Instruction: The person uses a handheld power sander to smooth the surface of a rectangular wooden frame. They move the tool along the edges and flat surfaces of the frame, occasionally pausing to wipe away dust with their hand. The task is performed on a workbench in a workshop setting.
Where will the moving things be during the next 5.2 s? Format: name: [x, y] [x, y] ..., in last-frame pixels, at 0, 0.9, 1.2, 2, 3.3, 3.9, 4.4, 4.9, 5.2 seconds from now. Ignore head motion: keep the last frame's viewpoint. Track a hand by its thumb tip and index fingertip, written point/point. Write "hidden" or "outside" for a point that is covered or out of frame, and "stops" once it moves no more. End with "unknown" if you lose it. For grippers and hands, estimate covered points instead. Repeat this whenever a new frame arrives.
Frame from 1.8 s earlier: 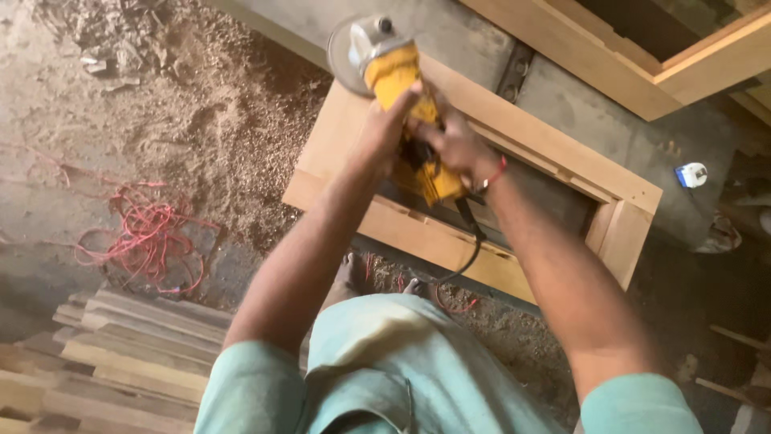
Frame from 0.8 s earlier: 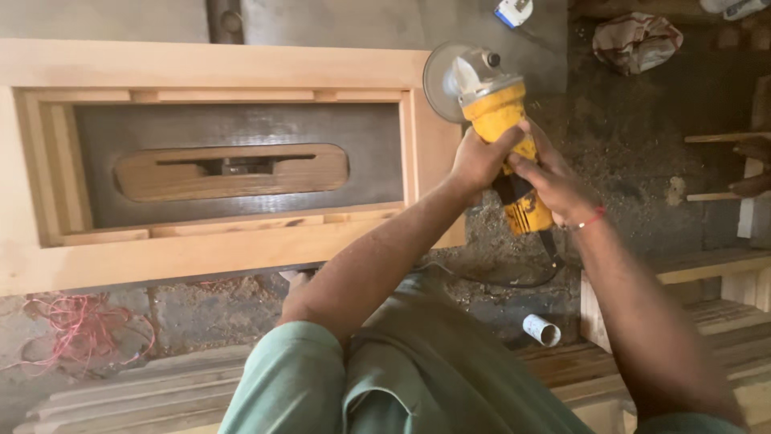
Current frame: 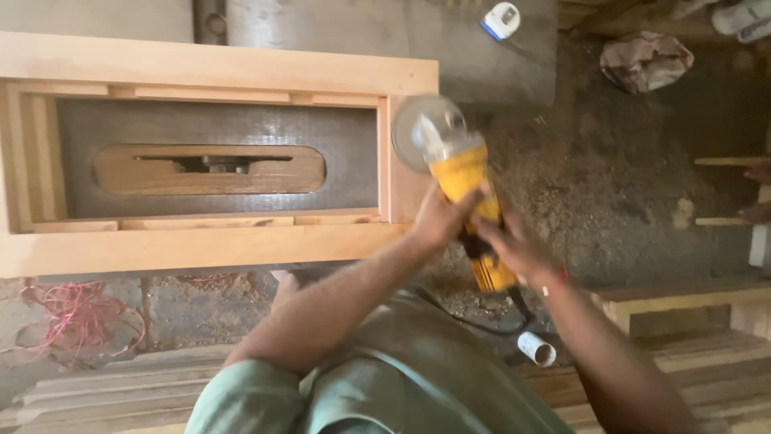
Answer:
yellow angle grinder sander: [461, 183] [456, 171] [412, 128] [421, 136] [371, 280] [486, 295] [263, 267] [4, 202] [44, 76]
left hand: [483, 190]/[476, 180] [472, 170]/[466, 165] [427, 123]/[428, 118] [433, 133]/[429, 125] [396, 297]/[399, 281] [507, 324]/[499, 296] [271, 277]/[290, 253] outside/[16, 173] [6, 53]/[71, 53]
right hand: [474, 214]/[477, 173] [467, 209]/[473, 162] [412, 167]/[440, 115] [426, 172]/[448, 125] [392, 335]/[400, 270] [487, 344]/[502, 296] [287, 314]/[288, 247] [38, 237]/[35, 194] [56, 111]/[75, 50]

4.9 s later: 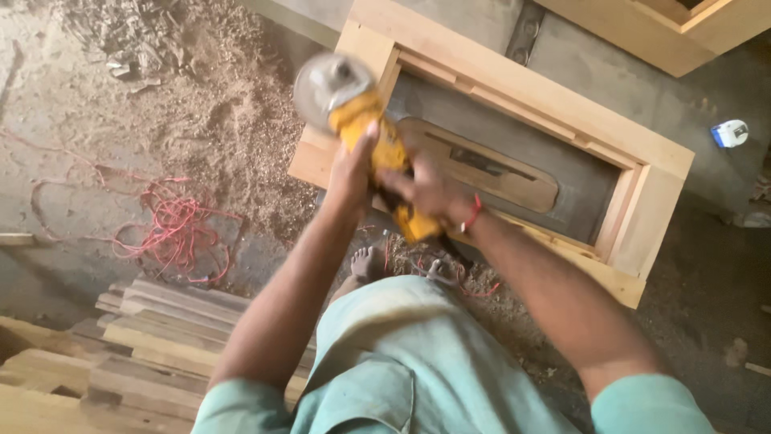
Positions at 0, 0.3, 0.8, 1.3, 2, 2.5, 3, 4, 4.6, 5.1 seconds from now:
yellow angle grinder sander: [366, 139] [451, 67] [666, 217] [673, 343] outside outside [698, 355] [673, 372] [752, 391] outside
left hand: [370, 128]/[377, 120] [463, 48]/[469, 57] [692, 215]/[681, 215] [697, 360]/[683, 339] outside [631, 357]/[623, 307] [740, 402]/[709, 360] [704, 409]/[672, 369] outside/[713, 369] [658, 433]/[708, 380]
right hand: [377, 174]/[374, 140] [453, 95]/[467, 55] [671, 245]/[685, 212] [682, 394]/[686, 346] outside/[683, 397] outside/[737, 365] [672, 405]/[675, 368] [662, 415]/[689, 372] [709, 431]/[709, 396] [743, 421]/[719, 389]

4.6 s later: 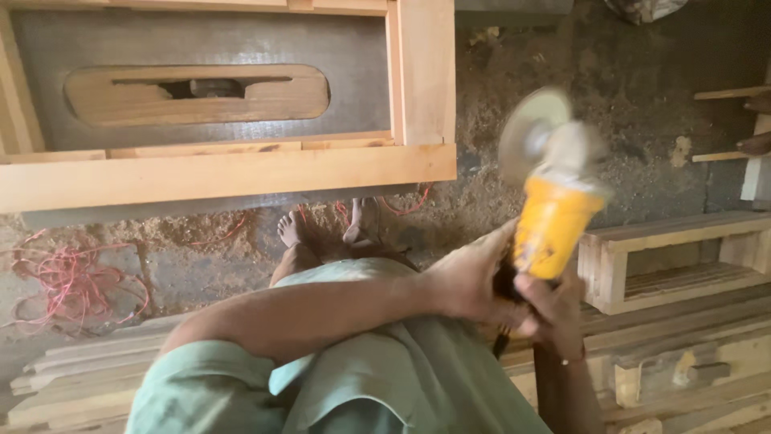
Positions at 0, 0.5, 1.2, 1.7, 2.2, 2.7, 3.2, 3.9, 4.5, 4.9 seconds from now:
yellow angle grinder sander: [554, 217] [570, 201] [473, 179] [485, 248] [482, 221] [478, 231] [456, 74] [63, 1] [21, 260] [118, 155]
left hand: [519, 318]/[511, 212] [484, 304]/[505, 228] [500, 190]/[477, 170] [515, 276]/[500, 256] [504, 246]/[488, 230] [503, 256]/[494, 235] [482, 78]/[477, 81] outside [6, 279]/[56, 234] [244, 294]/[186, 224]
right hand: [527, 279]/[530, 239] [542, 256]/[527, 230] [469, 235]/[482, 176] [474, 303]/[502, 243] [475, 276]/[501, 218] [483, 279]/[499, 226] [464, 109]/[474, 66] [73, 20]/outside [55, 319]/[26, 231] [129, 254]/[126, 201]

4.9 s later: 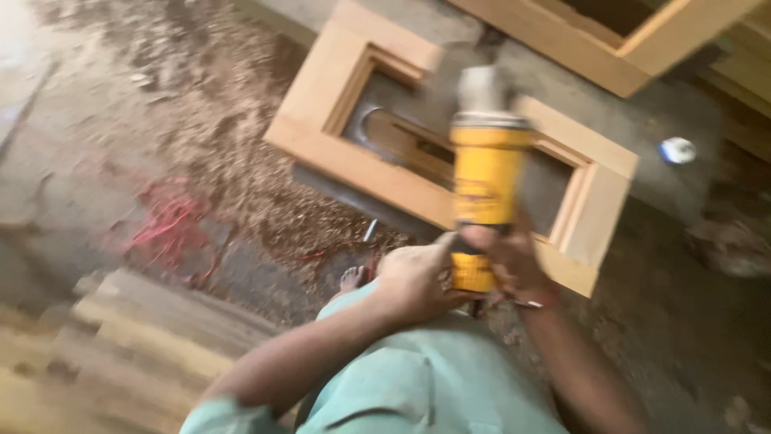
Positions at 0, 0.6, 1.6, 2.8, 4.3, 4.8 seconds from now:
yellow angle grinder sander: [484, 175] outside outside outside [340, 181] [333, 125]
wooden frame with notched inner edge: [455, 145] [460, 122] outside outside stops
plain rectangular wooden frame: hidden hidden [511, 172] [442, 171] [424, 173] [424, 173]
left hand: [476, 301]/[454, 231] [443, 238]/[481, 188] outside [445, 267]/[461, 219] [351, 180]/[356, 177] [336, 111]/[346, 114]
right hand: [467, 233]/[468, 201] [731, 422]/[714, 383] outside outside [346, 227]/[356, 184] [349, 144]/[355, 115]

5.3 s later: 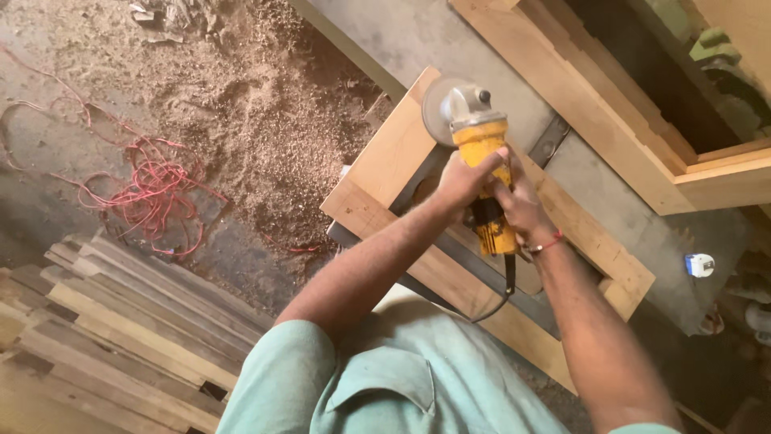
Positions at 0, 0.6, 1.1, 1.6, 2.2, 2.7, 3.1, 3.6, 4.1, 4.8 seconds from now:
yellow angle grinder sander: [482, 157] [446, 156] [448, 179] [482, 131] [455, 124] [617, 262] [677, 334] [670, 349] [665, 355] [650, 349]
left hand: [501, 150]/[500, 152] [466, 161]/[464, 163] [470, 178]/[465, 173] [503, 131]/[500, 133] [482, 134]/[482, 133] [643, 276]/[628, 269] [696, 353]/[674, 342] [686, 367]/[663, 353] [688, 372]/[665, 356] [670, 364]/[647, 351]
right hand: [485, 174]/[492, 140] [453, 191]/[454, 174] [456, 213]/[459, 190] [482, 159]/[495, 126] [465, 164]/[481, 128] [613, 289]/[637, 258] [680, 360]/[685, 337] [668, 377]/[671, 351] [670, 381]/[673, 357] [651, 374]/[654, 349]

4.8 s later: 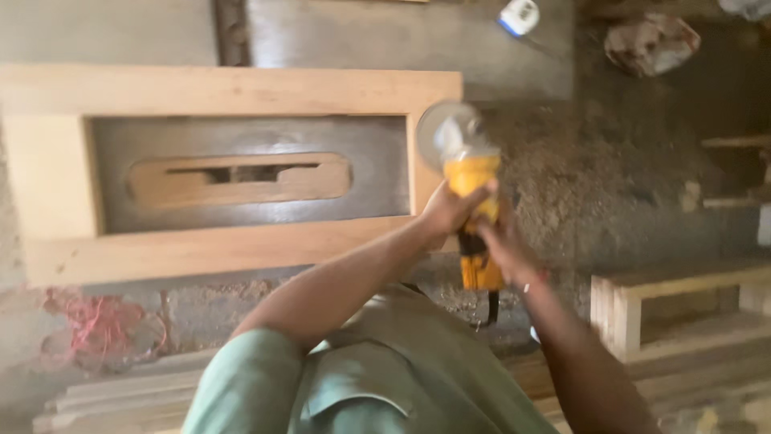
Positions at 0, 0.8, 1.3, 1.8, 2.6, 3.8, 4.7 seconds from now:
yellow angle grinder sander: [472, 187] [144, 141] [163, 259] [153, 260] [152, 203] [204, 254] [194, 116]
left hand: [491, 189]/[481, 187] [131, 128]/[160, 122] [145, 261]/[164, 240] [138, 265]/[165, 247] [145, 204]/[170, 189] [194, 259]/[215, 241] [197, 109]/[218, 100]
right hand: [476, 215]/[484, 181] [159, 160]/[156, 121] [191, 277]/[199, 233] [184, 279]/[184, 238] [174, 230]/[183, 194] [230, 273]/[232, 235] [215, 144]/[223, 93]

